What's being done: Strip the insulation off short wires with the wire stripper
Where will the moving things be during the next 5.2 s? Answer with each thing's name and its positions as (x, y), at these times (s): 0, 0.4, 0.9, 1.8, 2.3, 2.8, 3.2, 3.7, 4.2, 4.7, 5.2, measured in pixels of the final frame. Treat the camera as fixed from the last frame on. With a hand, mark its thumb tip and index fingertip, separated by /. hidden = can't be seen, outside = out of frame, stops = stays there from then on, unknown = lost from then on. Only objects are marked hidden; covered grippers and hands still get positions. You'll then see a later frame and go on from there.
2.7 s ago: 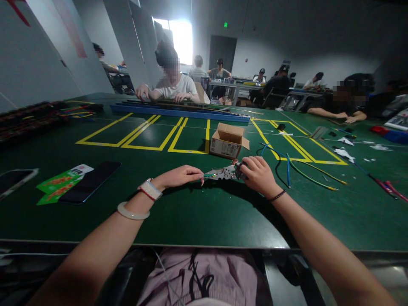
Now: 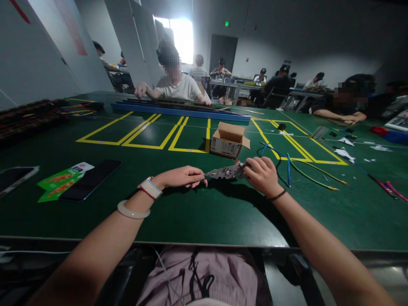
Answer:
left hand: (206, 178)/(206, 186) (204, 177)/(206, 181) (203, 176)/(206, 178) (205, 179)/(207, 181) (204, 176)/(207, 179) (206, 176)/(208, 176) (206, 173)/(208, 182) (206, 177)/(207, 184) (205, 180)/(207, 183) (205, 178)/(207, 180) (205, 173)/(206, 180)
right hand: (246, 170)/(244, 171) (245, 172)/(241, 169) (244, 174)/(241, 174) (245, 174)/(238, 169) (245, 172)/(240, 171) (242, 179)/(242, 181) (239, 180)/(242, 182) (246, 173)/(241, 171) (246, 174)/(239, 170) (246, 173)/(240, 172) (247, 172)/(243, 174)

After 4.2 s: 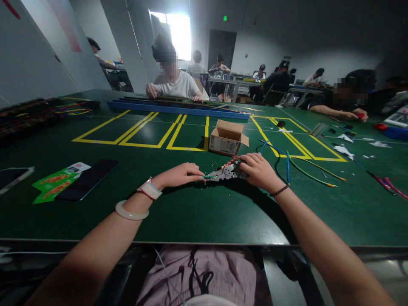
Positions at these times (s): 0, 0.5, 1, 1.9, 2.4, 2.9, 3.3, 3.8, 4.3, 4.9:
short green wire: (205, 177) (204, 175) (204, 171) (205, 167) (206, 174) (205, 170) (206, 171) (205, 172) stops
left hand: (204, 179)/(206, 182) (203, 177)/(206, 179) (203, 172)/(205, 179) (203, 169)/(206, 171) (204, 175)/(208, 175) (203, 172)/(207, 172) (204, 173)/(208, 172) (203, 175)/(206, 174) (203, 174)/(203, 181) (201, 173)/(201, 179)
right hand: (245, 172)/(238, 168) (244, 171)/(239, 171) (246, 170)/(242, 172) (240, 175)/(242, 176) (249, 171)/(241, 168) (245, 173)/(238, 168) (247, 170)/(242, 169) (248, 169)/(242, 171) (246, 170)/(241, 167) (245, 171)/(239, 167)

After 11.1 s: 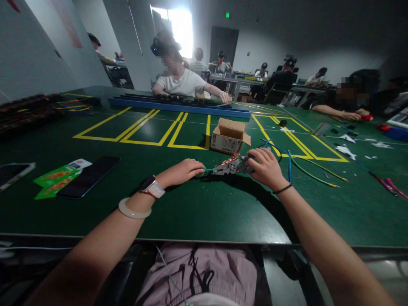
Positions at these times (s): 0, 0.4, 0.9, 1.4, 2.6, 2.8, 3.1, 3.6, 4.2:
right hand: (251, 167)/(245, 164) (251, 166)/(245, 163) (249, 168)/(242, 165) (249, 169)/(242, 165) (242, 179)/(245, 180) (245, 174)/(247, 175) (249, 167)/(245, 168) (248, 169)/(242, 166) (253, 169)/(245, 165)

